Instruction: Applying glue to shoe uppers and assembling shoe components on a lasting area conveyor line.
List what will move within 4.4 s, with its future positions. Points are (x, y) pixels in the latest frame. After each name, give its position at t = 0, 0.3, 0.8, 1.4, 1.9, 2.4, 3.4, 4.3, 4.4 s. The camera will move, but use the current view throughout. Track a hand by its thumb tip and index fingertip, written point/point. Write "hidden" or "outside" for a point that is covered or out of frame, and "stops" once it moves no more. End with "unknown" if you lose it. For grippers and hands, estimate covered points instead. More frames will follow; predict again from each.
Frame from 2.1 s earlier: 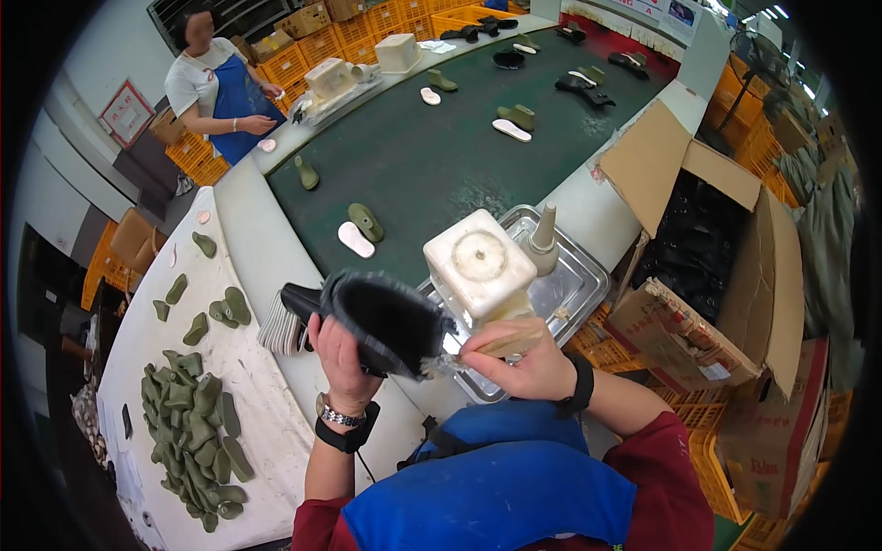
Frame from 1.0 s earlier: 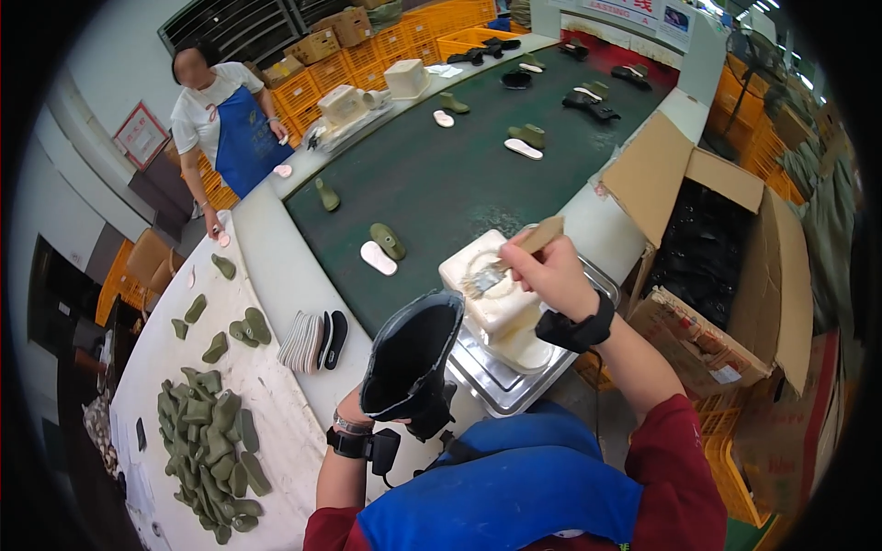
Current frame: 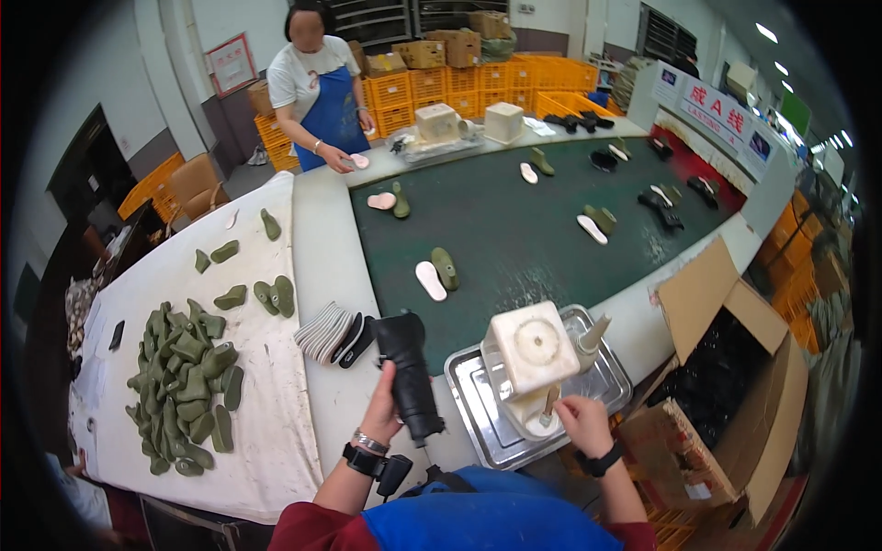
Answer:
black buckled boot: (408, 372) (455, 364) (427, 338) (407, 298) (426, 296) stops
stack of black and white insoles: (333, 335) (333, 335) (333, 335) (333, 335) (333, 335) (333, 335) (340, 336) (354, 347) (354, 347)
small bunch of green shoe lasts: (276, 296) (276, 296) (276, 296) (276, 296) (276, 296) (276, 296) (276, 296) (312, 284) (316, 285)
left hand: (386, 361)/(419, 366) (464, 381)/(422, 346) (431, 376)/(429, 362) (412, 319)/(404, 316) (401, 352)/(391, 337) (377, 459)/(356, 423) (336, 363)/(324, 331) (319, 291)/(314, 283) (323, 292)/(318, 283)
right hand: (558, 406)/(560, 407) (482, 430)/(488, 394) (476, 407)/(478, 381) (561, 438)/(559, 431) (547, 432)/(544, 424) (471, 462)/(466, 454) (418, 456)/(407, 433) (397, 432)/(399, 427) (395, 429)/(397, 423)

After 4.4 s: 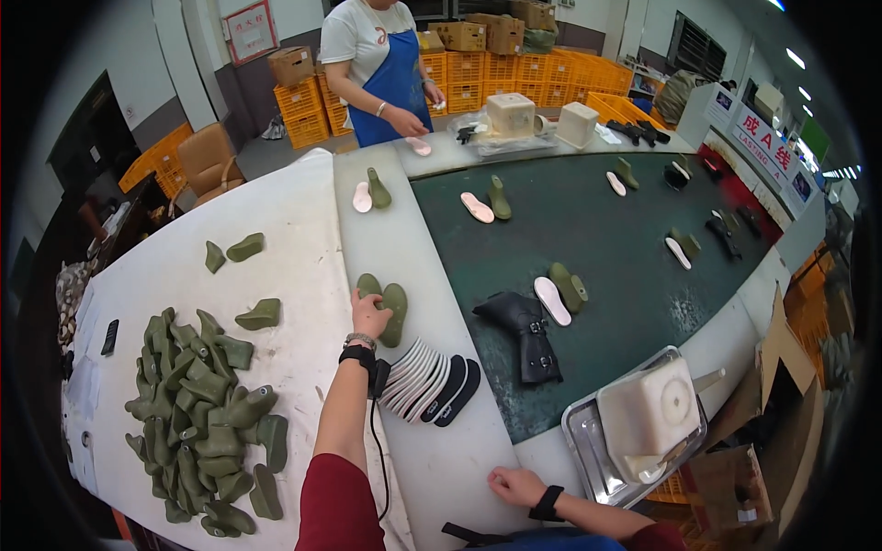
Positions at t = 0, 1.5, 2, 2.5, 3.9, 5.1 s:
black boot with pink insole: hidden hidden (199, 548) (199, 548) (499, 533) (592, 496)
wooden-handled glue brush: (650, 463) (650, 463) (650, 463) (650, 463) (673, 453) (713, 449)
stack of black and white insoles: (429, 383) (430, 474) (440, 480) (447, 484) stops
small bunch of green shoe lasts: (382, 306) (399, 312) stops
left hand: (388, 314)/(380, 301) (437, 495)/(384, 469) (458, 500)/(408, 477) (456, 537)/(422, 525) (500, 512)/(525, 469) (574, 481)/(565, 461)
right hand: (492, 484)/(491, 476) (469, 469)/(467, 448) (523, 530)/(513, 523) (590, 542)/(577, 535) (669, 452)/(666, 452) (714, 440)/(708, 442)

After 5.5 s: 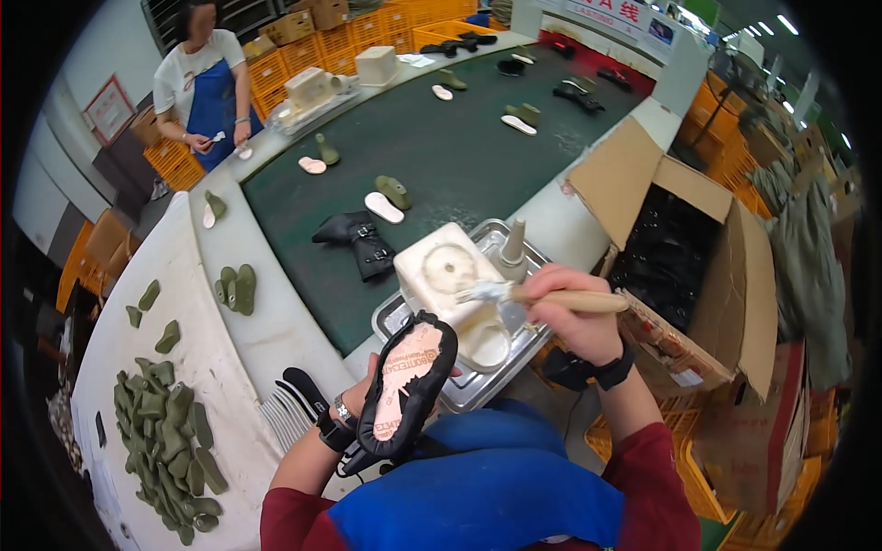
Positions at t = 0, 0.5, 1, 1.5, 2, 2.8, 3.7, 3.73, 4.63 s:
black boot with pink insole: (407, 386) (412, 385) (408, 389) (414, 376) (413, 376) (409, 378) (379, 383) (380, 380) (391, 366)
wooden-handled glue brush: (544, 296) (474, 349) (453, 371) (468, 321) (459, 320) (455, 322) (411, 326) (416, 314) (426, 284)
left hand: (358, 348)/(446, 352) (383, 340)/(447, 368) (423, 356)/(445, 374) (378, 331)/(448, 343) (371, 336)/(436, 346) (370, 345)/(422, 352) (371, 353)/(422, 359) (361, 346)/(423, 358) (354, 343)/(402, 336)
right hand: (538, 302)/(529, 289) (463, 358)/(452, 341) (448, 369)/(435, 357) (459, 325)/(454, 316) (454, 325)/(448, 316) (447, 329)/(440, 319) (408, 332)/(401, 323) (410, 323)/(405, 315) (418, 297)/(412, 290)

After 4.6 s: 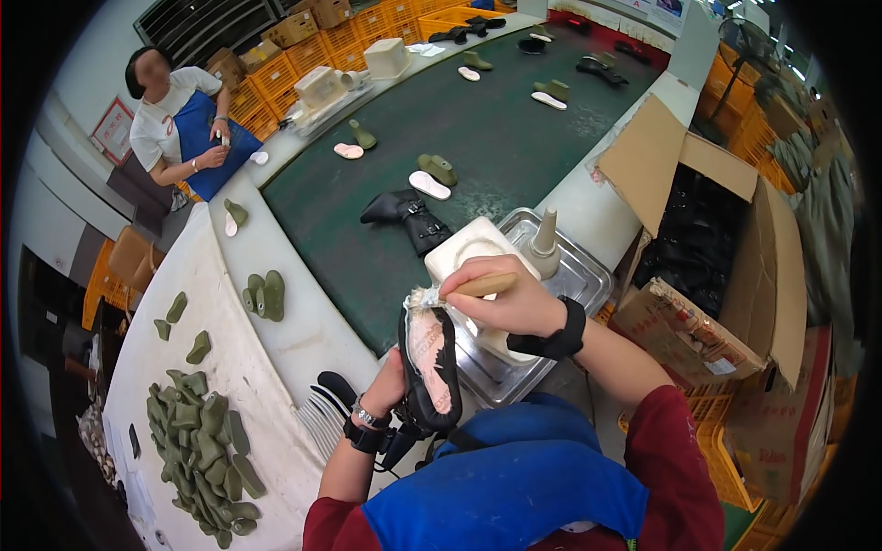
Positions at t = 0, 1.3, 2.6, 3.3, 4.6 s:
black buckled boot: (411, 218) (426, 187) (533, 132) stops
black boot with pink insole: (429, 369) (396, 248) stops
black boot with gray-edged opening: hidden hidden hidden (753, 207) (302, 322)
wooden-handled glue brush: (462, 289) (672, 327) (709, 252) (789, 205) (554, 318)
left hand: (389, 349)/(437, 337) (421, 223)/(418, 219) (358, 348)/(356, 328) (510, 404)/(497, 358) (266, 335)/(287, 289)
right hand: (454, 301)/(447, 294) (663, 332)/(664, 323) (700, 264)/(699, 253) (800, 201)/(790, 184) (540, 321)/(542, 328)

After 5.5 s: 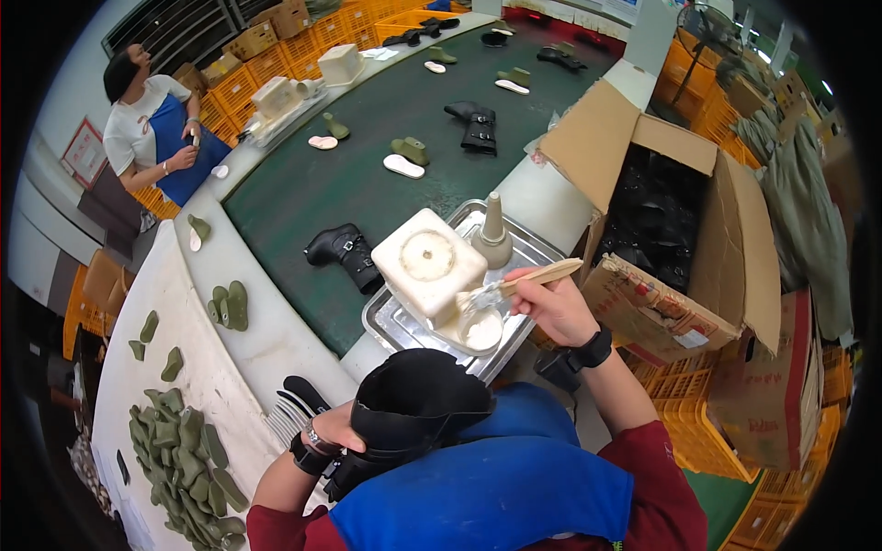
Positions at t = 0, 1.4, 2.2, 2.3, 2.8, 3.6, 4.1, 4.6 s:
black boot with gray-edged opening: (411, 410) (412, 359) (419, 387) (412, 392) (390, 333) (385, 324) (387, 317) (409, 321)
wooden-handled glue brush: (521, 282) (477, 283) (470, 254) (466, 258) (476, 286) (506, 284) (509, 311) (491, 286)
left hand: (358, 451)/(405, 407) (405, 417)/(389, 340) (398, 454)/(397, 362) (394, 458)/(395, 364) (396, 379)/(373, 319) (393, 375)/(361, 313) (403, 366)/(357, 303) (418, 373)/(392, 312)
right hand: (522, 284)/(511, 283) (464, 290)/(465, 291) (451, 258)/(450, 265) (450, 264)/(443, 273) (462, 291)/(458, 295) (485, 295)/(481, 292) (496, 323)/(503, 326) (486, 280)/(478, 286)

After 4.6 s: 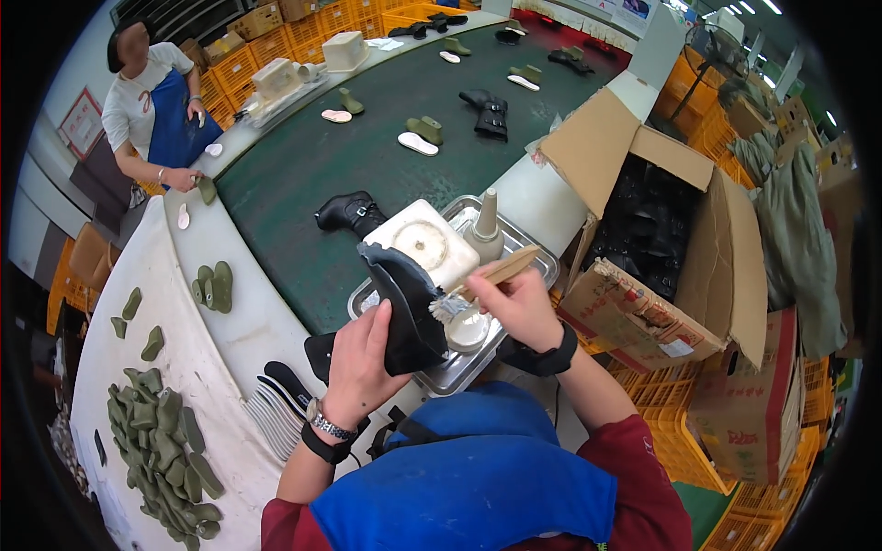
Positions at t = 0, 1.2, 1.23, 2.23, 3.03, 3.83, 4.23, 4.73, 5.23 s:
black boot with gray-edged opening: (400, 311) (359, 292) (359, 292) (331, 317) (313, 519) (388, 493) (394, 477) (393, 468) (305, 338)
wooden-handled glue brush: (485, 281) (459, 302) (459, 300) (491, 232) (331, 248) (306, 438) (365, 377) (376, 359) (475, 259)
left hand: (404, 364)/(384, 300) (373, 340)/(351, 294) (372, 339)/(350, 295) (358, 365)/(297, 305) (293, 536)/(289, 475) (337, 517)/(370, 459) (353, 526)/(384, 463) (342, 517)/(382, 438) (330, 385)/(285, 344)
right hand: (480, 274)/(471, 280) (438, 310)/(437, 306) (438, 312)/(436, 308) (498, 220)/(488, 226) (355, 243)/(337, 231) (311, 468)/(294, 463) (359, 405)/(360, 398) (366, 388)/(360, 379) (458, 264)/(449, 267)

